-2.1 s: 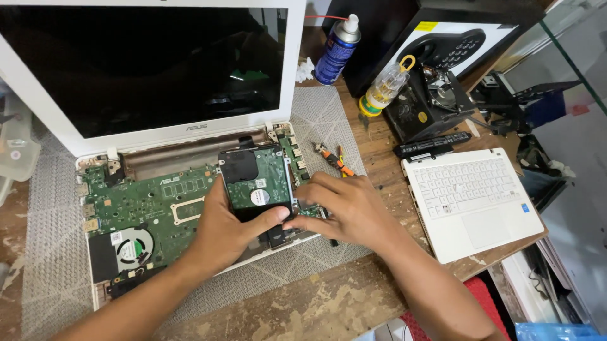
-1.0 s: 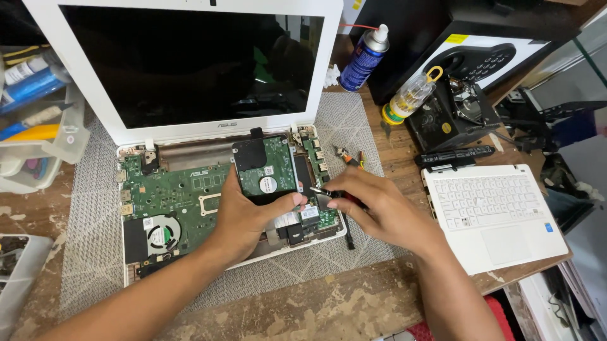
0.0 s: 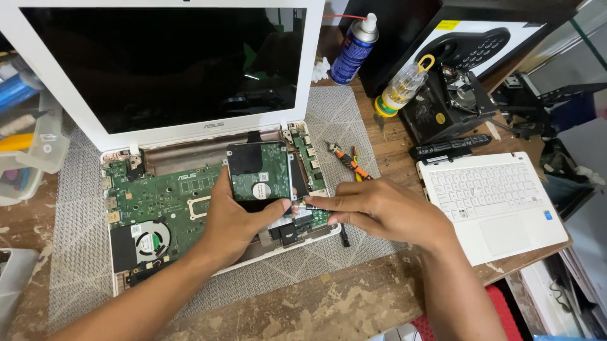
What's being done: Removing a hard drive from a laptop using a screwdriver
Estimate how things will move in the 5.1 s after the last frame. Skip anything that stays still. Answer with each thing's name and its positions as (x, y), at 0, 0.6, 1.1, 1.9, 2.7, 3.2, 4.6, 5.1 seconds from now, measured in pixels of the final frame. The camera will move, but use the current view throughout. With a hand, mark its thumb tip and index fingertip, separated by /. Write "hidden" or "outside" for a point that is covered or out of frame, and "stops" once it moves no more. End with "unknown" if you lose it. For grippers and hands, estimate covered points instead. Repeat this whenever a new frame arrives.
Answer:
hard drive in metal bracket: (259, 175) (260, 177) (257, 174) (257, 173) (244, 161) (226, 156) stops
red and black screwdriver: (324, 209) (319, 210) (314, 211) (324, 211) (310, 206) (296, 201) (312, 200) (311, 195)
left hand: (288, 203)/(260, 173) (279, 205)/(258, 172) (277, 202)/(258, 172) (285, 213)/(258, 169) (270, 191)/(247, 159) (251, 175)/(226, 149) (262, 181)/(241, 152) (270, 186)/(247, 155)
right hand: (329, 220)/(309, 206) (323, 220)/(299, 207) (321, 218)/(298, 206) (310, 219)/(296, 207) (319, 216)/(297, 208) (300, 209)/(286, 191) (312, 203)/(317, 202) (312, 202)/(316, 198)

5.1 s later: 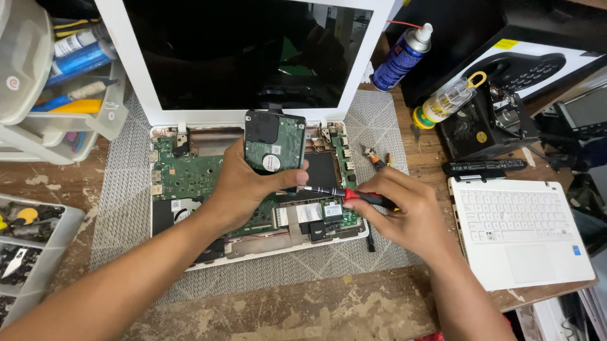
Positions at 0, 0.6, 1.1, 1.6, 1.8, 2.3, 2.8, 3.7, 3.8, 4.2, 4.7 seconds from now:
left hand: (311, 180)/(291, 146) (304, 166)/(293, 145) (295, 169)/(293, 147) (310, 187)/(302, 156) (314, 191)/(304, 159) (310, 181)/(294, 158) (306, 176)/(289, 154) (308, 177)/(291, 154) (308, 176)/(288, 149) stops

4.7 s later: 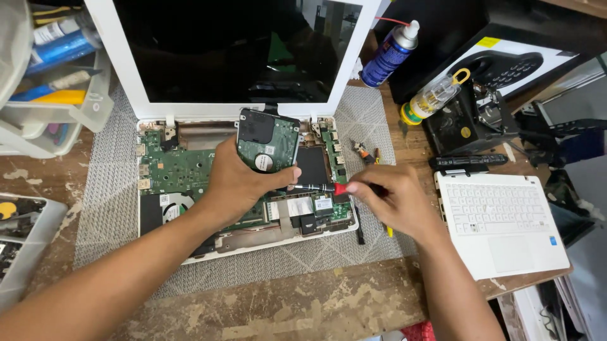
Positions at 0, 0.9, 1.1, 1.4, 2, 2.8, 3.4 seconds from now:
right hand: (343, 187)/(346, 191) (343, 191)/(347, 195) (339, 200)/(347, 187) (340, 194)/(345, 194) (340, 201)/(350, 184) (338, 200)/(346, 186) (340, 194)/(340, 196)

